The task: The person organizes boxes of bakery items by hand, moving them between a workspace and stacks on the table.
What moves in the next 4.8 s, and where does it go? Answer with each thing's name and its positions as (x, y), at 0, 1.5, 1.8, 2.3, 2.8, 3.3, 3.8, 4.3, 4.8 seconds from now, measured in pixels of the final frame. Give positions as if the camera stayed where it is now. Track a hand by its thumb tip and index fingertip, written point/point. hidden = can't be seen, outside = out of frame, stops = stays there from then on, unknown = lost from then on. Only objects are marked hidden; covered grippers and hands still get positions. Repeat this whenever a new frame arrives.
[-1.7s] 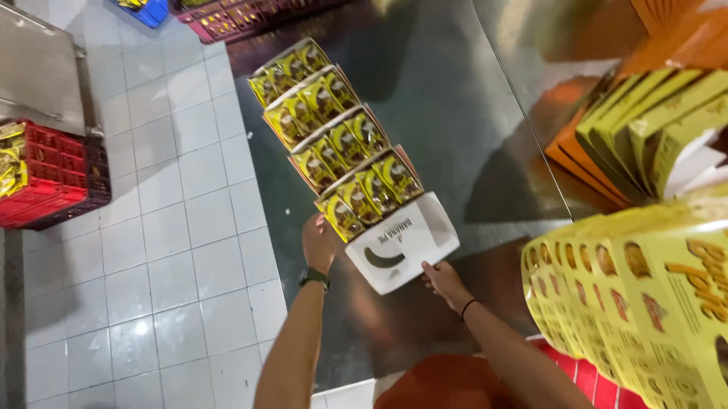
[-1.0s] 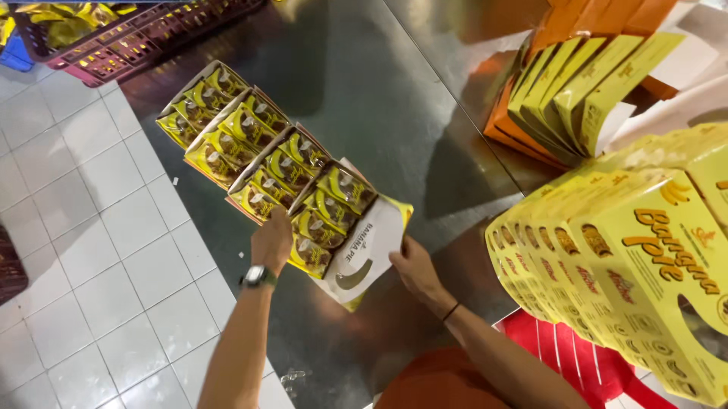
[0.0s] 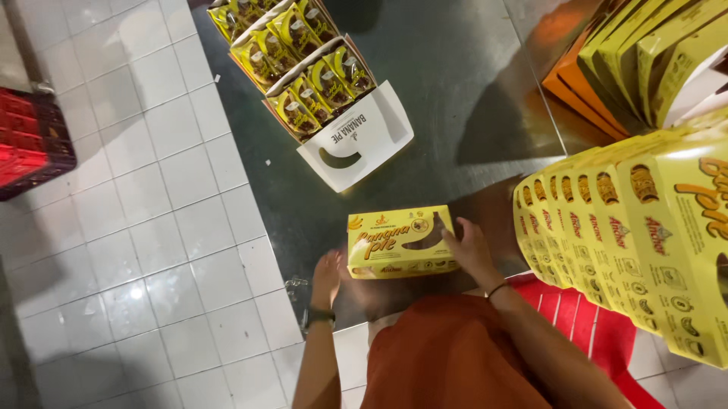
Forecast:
yellow banana pie box: (400, 241) (410, 249) (411, 254) (413, 249) (454, 252) (498, 238) (497, 238) (498, 232) (498, 232)
left hand: (335, 261)/(345, 268) (358, 263)/(358, 260) (358, 268)/(343, 254) (384, 277)/(370, 250) (402, 265)/(416, 231) (402, 265)/(402, 246) (454, 264)/(450, 251) (518, 244)/(526, 247) (523, 248)/(525, 253)
right hand: (436, 236)/(450, 223) (447, 243)/(456, 225) (435, 276)/(441, 238) (450, 270)/(436, 248) (426, 296)/(435, 250) (454, 272)/(494, 240) (482, 245)/(516, 233) (516, 284)/(520, 278) (551, 292)/(558, 284)

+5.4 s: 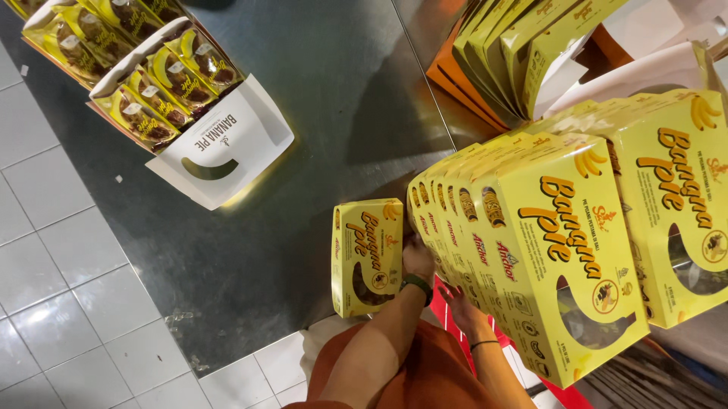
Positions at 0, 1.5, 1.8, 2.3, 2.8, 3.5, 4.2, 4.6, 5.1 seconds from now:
yellow banana pie box: (370, 256) (370, 256) (370, 256) (373, 262) (399, 242) (394, 241) (390, 245) stops
yellow banana pie box: (191, 112) (191, 112) (191, 112) (191, 112) (191, 112) (191, 112) (235, 167) (251, 191) (223, 175)
yellow banana pie box: (97, 28) (97, 28) (97, 28) (97, 28) (97, 28) (97, 28) (144, 88) (163, 117) (209, 133)
yellow banana pie box: (25, 6) (25, 6) (25, 6) (25, 6) (25, 6) (25, 6) (48, 34) (94, 69) (116, 66)
left hand: (421, 237)/(426, 244) (426, 230)/(422, 226) (437, 234)/(425, 218) (357, 261)/(334, 251) (378, 254)/(356, 234) (287, 233)/(285, 227) (259, 263)/(260, 268) (172, 175)/(164, 158) (138, 189)/(149, 186)
right hand: (464, 282)/(464, 269) (485, 289)/(454, 279) (484, 286)/(461, 273) (433, 297)/(424, 296) (418, 287)/(420, 292) (380, 288)/(391, 258) (281, 246)/(308, 236) (292, 251)/(323, 231) (267, 240)/(284, 182)

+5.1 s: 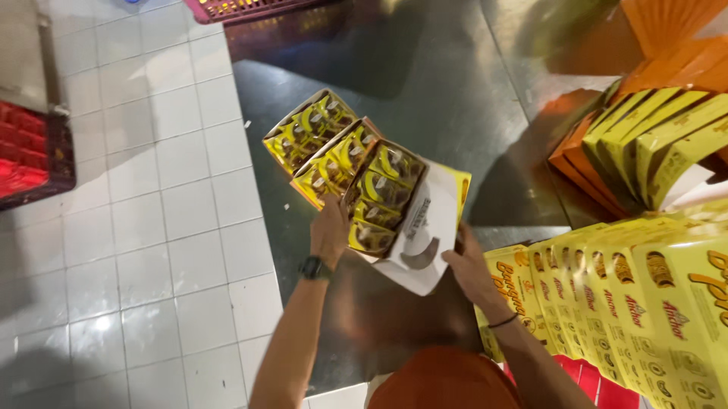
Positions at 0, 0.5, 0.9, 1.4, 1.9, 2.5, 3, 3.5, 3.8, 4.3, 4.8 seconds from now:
yellow banana pie box: (400, 210) (375, 315) (379, 307) (392, 319) (388, 316) (393, 313) (396, 317) (519, 313) (530, 308) stops
left hand: (339, 211)/(340, 211) (397, 343)/(394, 327) (324, 346)/(333, 347) (344, 294)/(343, 300) (367, 346)/(360, 343) (370, 348)/(356, 323) (346, 330)/(341, 327) (498, 271)/(497, 265) (501, 267)/(499, 263) (500, 260)/(493, 260) (493, 258)/(492, 269)
right hand: (440, 263)/(453, 222) (389, 321)/(367, 294) (422, 299)/(430, 287) (414, 298)/(429, 293) (435, 325)/(444, 308) (436, 334)/(426, 308) (438, 324)/(440, 308) (513, 380)/(519, 369) (519, 370)/(522, 369) (523, 367)/(520, 364) (519, 365)/(530, 382)

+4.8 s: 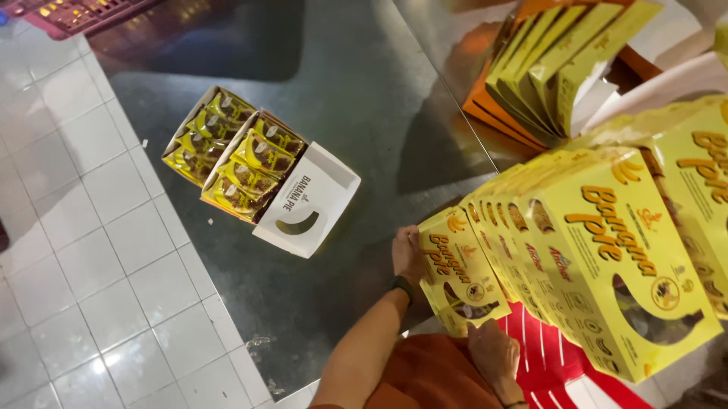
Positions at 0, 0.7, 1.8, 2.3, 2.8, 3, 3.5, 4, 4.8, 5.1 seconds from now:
yellow banana pie box: (278, 182) (275, 182) (317, 229) (285, 269) (310, 313) (319, 309) (310, 313) (313, 300) (320, 305) (321, 296)
yellow banana pie box: (208, 134) (208, 134) (243, 204) (266, 199) stops
left hand: (416, 230)/(422, 238) (286, 249)/(281, 255) (259, 228)/(263, 238) (280, 304)/(274, 285) (322, 372)/(325, 356) (261, 354)/(275, 348) (223, 317)/(256, 317) (212, 305)/(251, 309) (304, 336)/(272, 316) (298, 336)/(279, 313)
right hand: (464, 325)/(478, 337) (418, 309)/(424, 299) (359, 278)/(370, 244) (329, 278)/(305, 244) (348, 349)/(328, 327) (353, 298)/(361, 279) (325, 283)/(350, 285) (352, 249)/(361, 264) (359, 322)/(346, 295) (353, 325)/(351, 286)

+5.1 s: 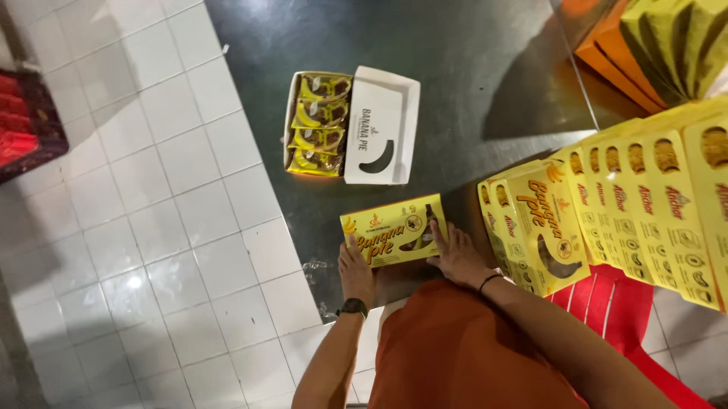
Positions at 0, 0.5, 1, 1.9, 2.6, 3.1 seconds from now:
yellow banana pie box: (394, 231) (410, 239) (561, 242) (556, 224) (550, 229) (550, 229)
yellow banana pie box: (346, 125) (346, 125) (346, 125) (346, 125) (349, 132) (380, 209)
left hand: (363, 267)/(350, 240) (350, 242)/(363, 236) (540, 190)/(541, 189) (511, 186)/(510, 181) (299, 167)/(300, 164) (406, 281)/(403, 291)
right hand: (423, 264)/(431, 224) (462, 269)/(469, 253) (553, 306)/(559, 303) (551, 292)/(558, 314) (474, 263)/(482, 269) (416, 223)/(429, 208)

